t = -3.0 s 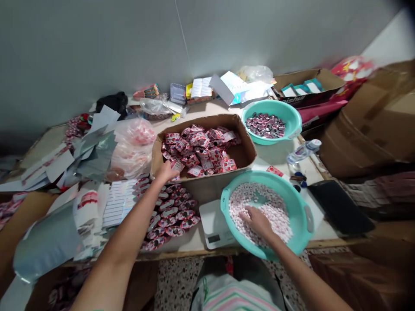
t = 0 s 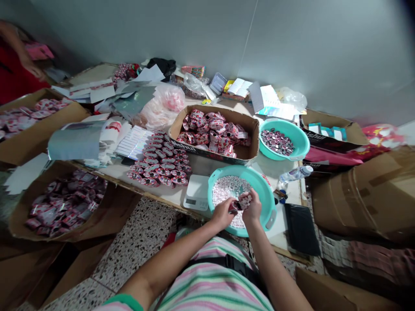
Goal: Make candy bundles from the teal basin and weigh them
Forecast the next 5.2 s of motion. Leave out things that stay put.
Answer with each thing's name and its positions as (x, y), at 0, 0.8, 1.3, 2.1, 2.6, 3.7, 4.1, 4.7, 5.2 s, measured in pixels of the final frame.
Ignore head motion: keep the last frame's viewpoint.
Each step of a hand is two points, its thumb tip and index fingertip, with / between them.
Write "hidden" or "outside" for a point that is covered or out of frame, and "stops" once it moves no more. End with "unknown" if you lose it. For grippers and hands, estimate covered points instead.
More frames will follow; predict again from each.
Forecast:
small pink and red candy pouch: (235, 206) (237, 207) (234, 206) (223, 204) (224, 201) (229, 208) (219, 203) (187, 188) (197, 183)
left hand: (236, 214)/(237, 202) (238, 215)/(239, 203) (239, 213)/(239, 203) (225, 210)/(224, 198) (227, 207)/(224, 197) (231, 216)/(232, 203) (222, 210)/(218, 199) (188, 193)/(186, 185) (197, 189)/(196, 181)
right hand: (253, 189)/(248, 195) (250, 189)/(246, 196) (250, 191)/(240, 199) (227, 211)/(228, 207) (241, 196)/(241, 202) (247, 188)/(244, 198) (262, 192)/(257, 200) (243, 211)/(244, 219) (245, 210)/(244, 218)

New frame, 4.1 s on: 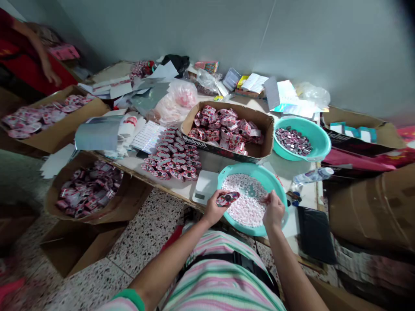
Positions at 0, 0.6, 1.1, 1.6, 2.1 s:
small pink and red candy pouch: (228, 199) (196, 182) (206, 178) stops
left hand: (231, 206)/(227, 194) (198, 187)/(195, 179) (206, 184)/(205, 176) (208, 184)/(204, 171) (171, 214)/(166, 212)
right hand: (273, 191)/(268, 199) (253, 209)/(252, 217) stops

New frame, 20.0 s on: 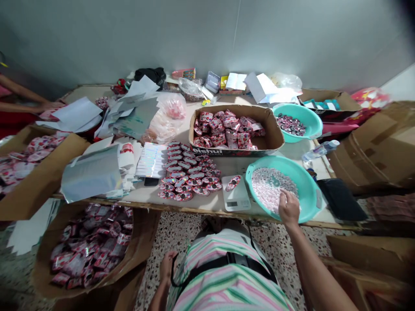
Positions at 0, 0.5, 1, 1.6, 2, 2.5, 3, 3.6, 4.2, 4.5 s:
small pink and red candy pouch: (233, 183) (233, 183) (233, 183) (253, 179) (266, 176) (259, 174) (228, 185) (234, 184) stops
right hand: (282, 195)/(279, 190) (288, 195)/(284, 191) (292, 196)/(288, 192) (294, 197)/(289, 192) (296, 195)/(291, 191) (295, 196)/(290, 191) (277, 191)/(272, 190) (286, 200)/(283, 198) (274, 197)/(271, 193) (271, 198)/(269, 195)

